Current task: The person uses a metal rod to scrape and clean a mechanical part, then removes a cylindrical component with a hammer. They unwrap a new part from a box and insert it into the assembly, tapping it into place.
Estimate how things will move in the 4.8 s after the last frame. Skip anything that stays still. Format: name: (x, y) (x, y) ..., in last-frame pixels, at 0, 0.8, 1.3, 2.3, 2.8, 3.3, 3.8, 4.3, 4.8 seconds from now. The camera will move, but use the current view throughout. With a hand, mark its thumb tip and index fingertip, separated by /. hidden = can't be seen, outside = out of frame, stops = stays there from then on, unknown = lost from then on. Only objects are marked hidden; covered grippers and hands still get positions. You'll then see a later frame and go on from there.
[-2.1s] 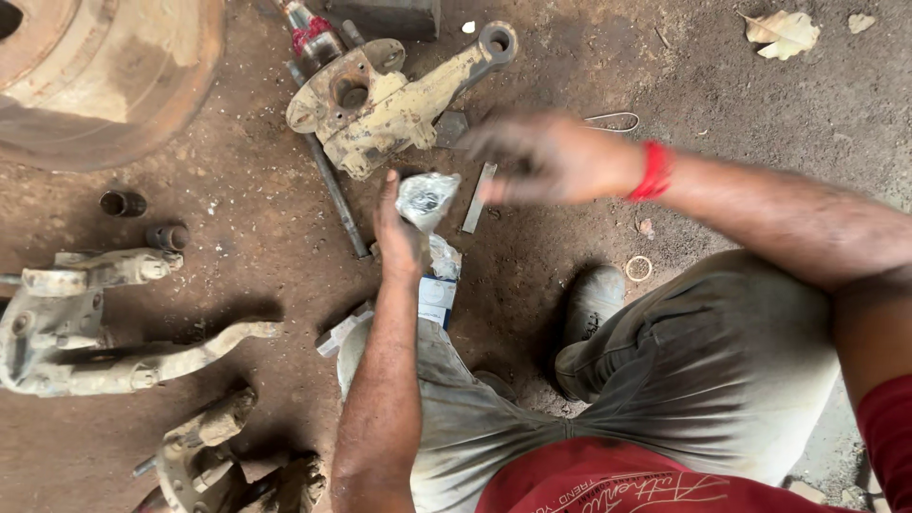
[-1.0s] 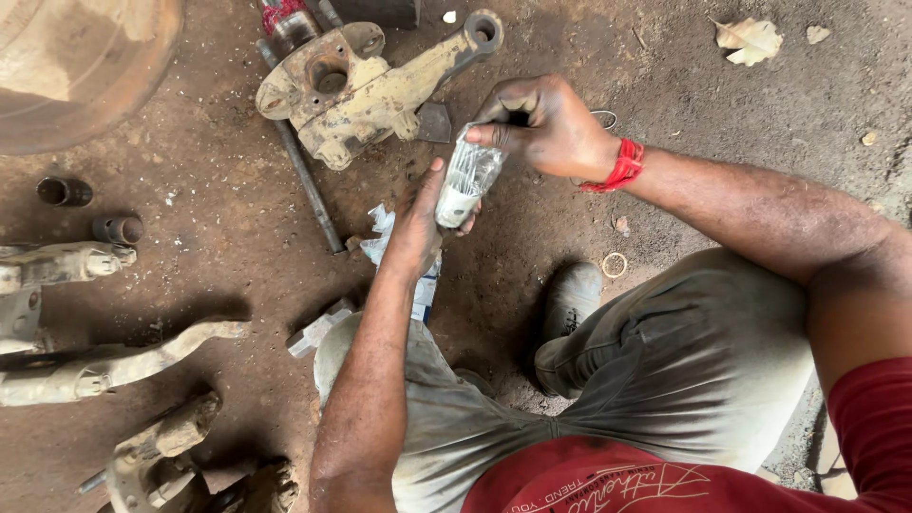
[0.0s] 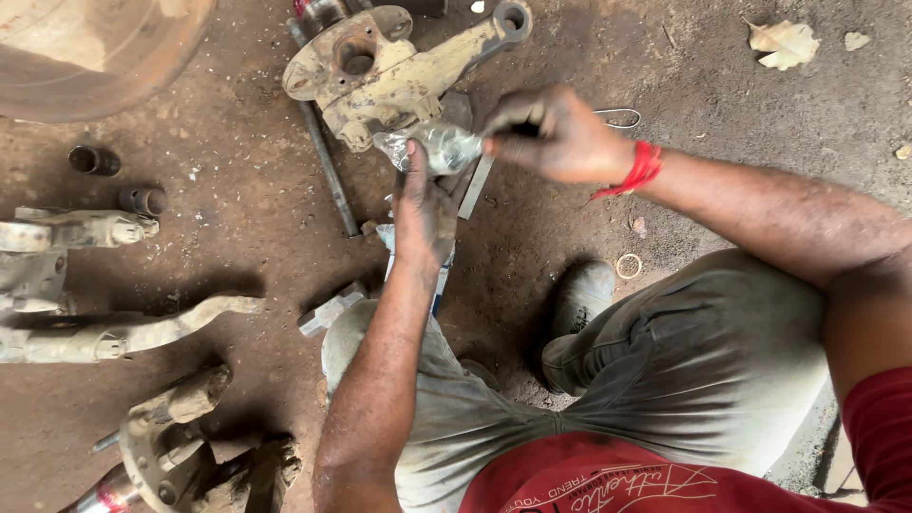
silver cylindrical metal bushing: (447, 150) (449, 154) (435, 179) (468, 196) (461, 192) (443, 186) (453, 188) (407, 157) (388, 128)
clear plastic wrapper: (428, 148) (442, 146) (408, 157) (297, 241) (302, 262) stops
left hand: (408, 153)/(424, 139) (408, 148)/(440, 135) (387, 155)/(405, 153) (292, 211)/(282, 215) (440, 210)/(423, 188) (426, 192)/(430, 185) (436, 198)/(438, 178) (417, 178)/(399, 137) (395, 136)/(365, 124)
right hand: (488, 157)/(485, 154) (484, 192)/(477, 168) (473, 196)/(468, 172) (478, 190)/(475, 182) (470, 182)/(457, 173) (467, 171)/(462, 167) (469, 182)/(467, 184) (430, 165)/(423, 150) (414, 133)/(417, 107)

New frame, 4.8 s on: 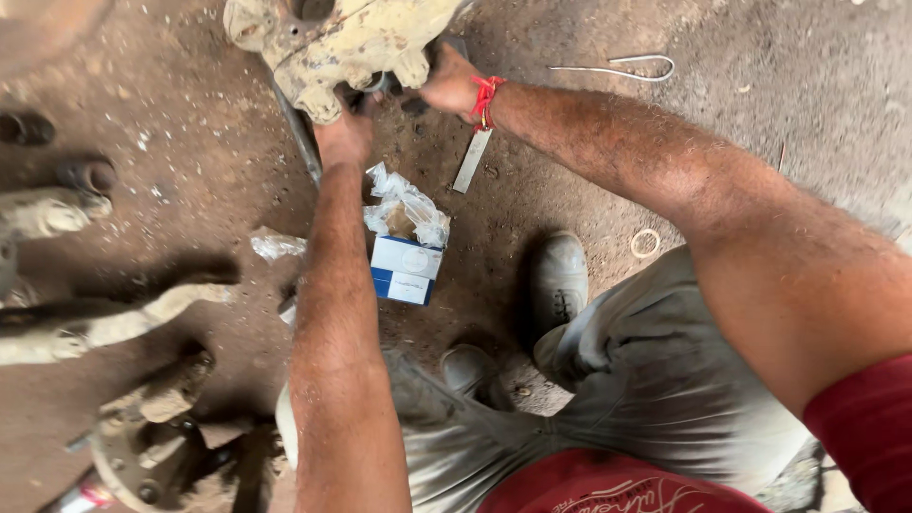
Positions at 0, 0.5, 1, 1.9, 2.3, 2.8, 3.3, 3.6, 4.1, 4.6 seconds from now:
left hand: (378, 96)/(343, 81) (303, 92)/(317, 76) (296, 88)/(312, 70) (298, 91)/(313, 74) (300, 91)/(316, 74) (303, 86)/(318, 70) (303, 88)/(320, 72) (310, 101)/(316, 83) (386, 206)/(373, 204) (374, 198)/(359, 196)
right hand: (401, 92)/(406, 57) (397, 60)/(400, 62) (406, 66)/(410, 66) (418, 71)/(421, 67) (420, 69)/(422, 65) (410, 67)/(410, 56) (403, 90)/(395, 72) (395, 147)/(379, 90) (386, 153)/(378, 95) (385, 150)/(382, 90)

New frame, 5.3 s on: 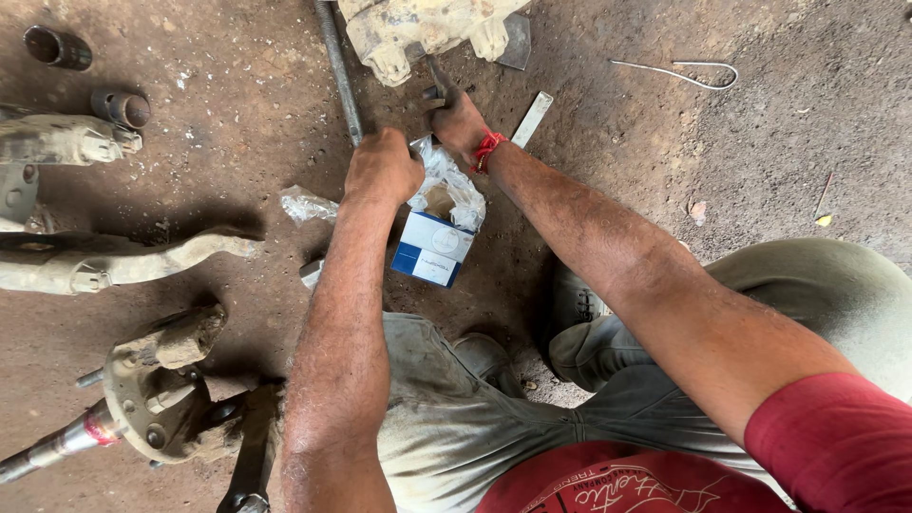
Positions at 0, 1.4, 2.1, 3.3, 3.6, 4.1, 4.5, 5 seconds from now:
left hand: (417, 163)/(398, 156) (420, 160)/(402, 158) (421, 160)/(401, 157) (419, 156)/(399, 155) (419, 155)/(398, 152) (421, 159)/(398, 156) (421, 159)/(397, 154) (396, 74)/(371, 56)
right hand: (432, 120)/(435, 53) (437, 121)/(430, 54) (433, 118)/(432, 53) (432, 116)/(433, 52) (431, 115)/(432, 52) (427, 112)/(433, 56) (428, 111)/(429, 55) (459, 30)/(471, 10)

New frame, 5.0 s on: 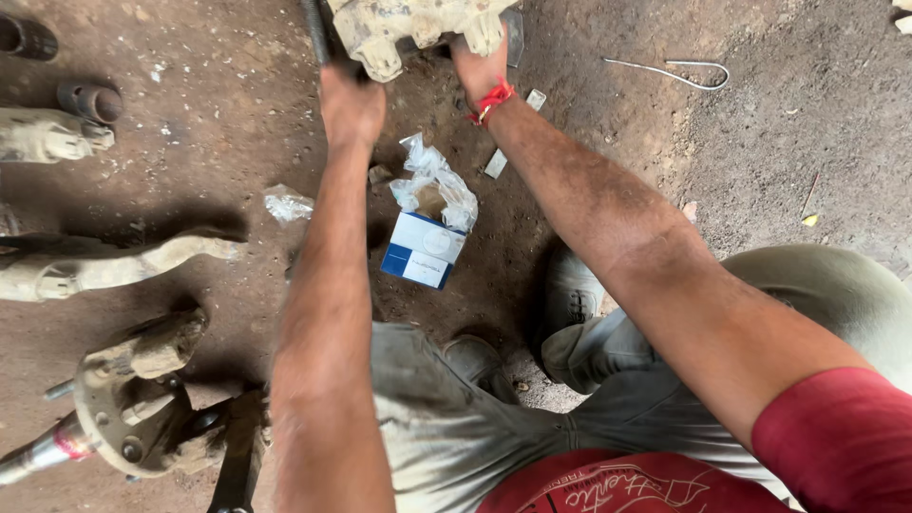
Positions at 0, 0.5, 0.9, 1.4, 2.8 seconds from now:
dark flat metal plate: (513, 38) (513, 38) (505, 34) (542, 26) (502, 133)
left hand: (384, 68)/(358, 48) (363, 98)/(351, 96) (401, 162)/(392, 146) (449, 187)/(438, 175) (488, 106)/(519, 126)
right hand: (448, 23)/(461, 3) (477, 41)/(499, 15) (494, 60)/(503, 12) (577, 55)/(553, 33) (513, 115)/(498, 104)

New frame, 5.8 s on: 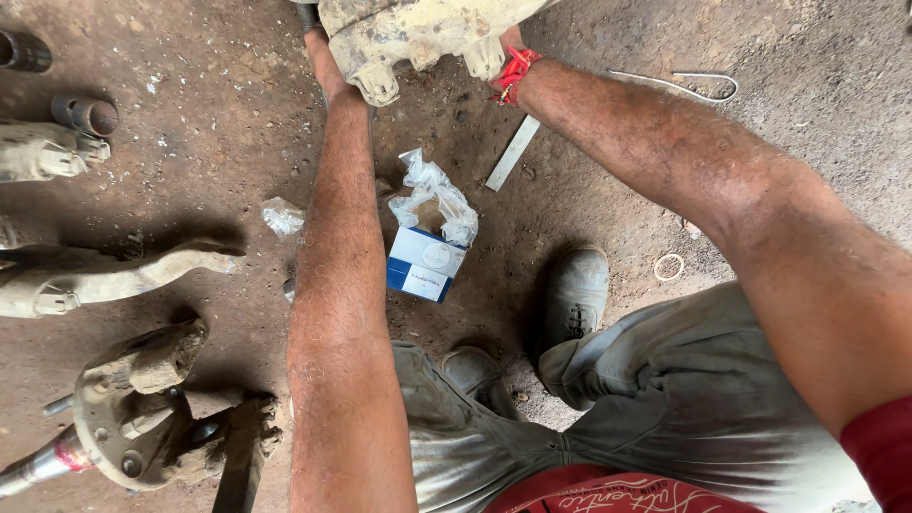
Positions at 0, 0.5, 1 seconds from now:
left hand: (313, 31)/(336, 15) (314, 36)/(333, 21) (357, 127)/(322, 130)

